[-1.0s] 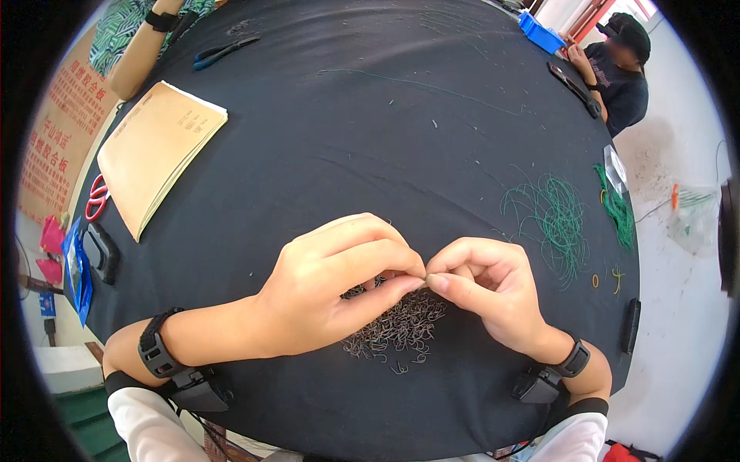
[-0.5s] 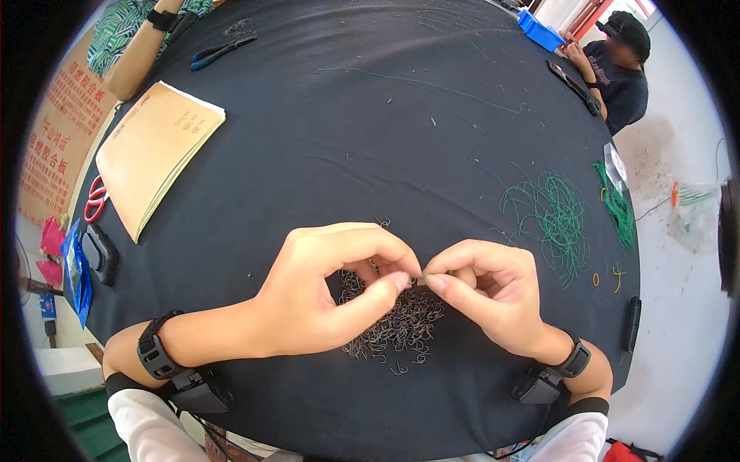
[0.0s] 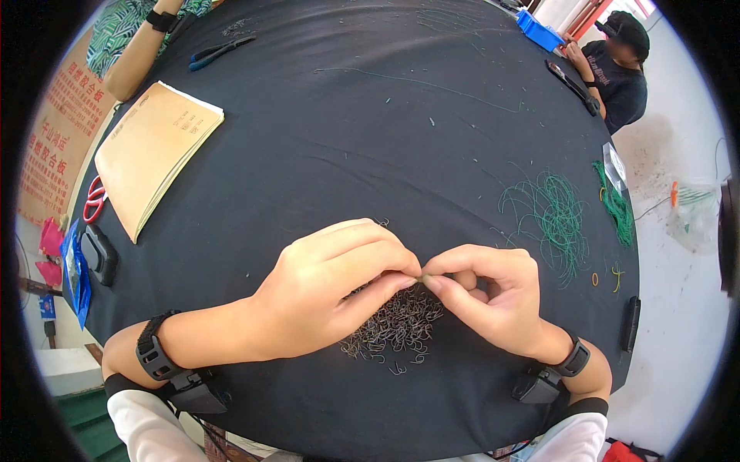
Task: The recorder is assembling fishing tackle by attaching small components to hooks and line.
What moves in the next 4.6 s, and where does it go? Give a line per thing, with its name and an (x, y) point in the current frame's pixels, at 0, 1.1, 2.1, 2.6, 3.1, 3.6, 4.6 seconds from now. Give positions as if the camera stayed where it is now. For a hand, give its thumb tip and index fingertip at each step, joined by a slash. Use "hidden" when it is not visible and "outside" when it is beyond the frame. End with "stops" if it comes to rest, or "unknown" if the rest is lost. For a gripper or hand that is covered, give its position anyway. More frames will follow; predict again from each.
right hand: (434, 280)/(425, 274) (431, 283)/(427, 276) (427, 286)/(425, 280) (430, 283)/(427, 277) (430, 280)/(430, 276) (432, 276)/(430, 275) (424, 285)/(412, 286)

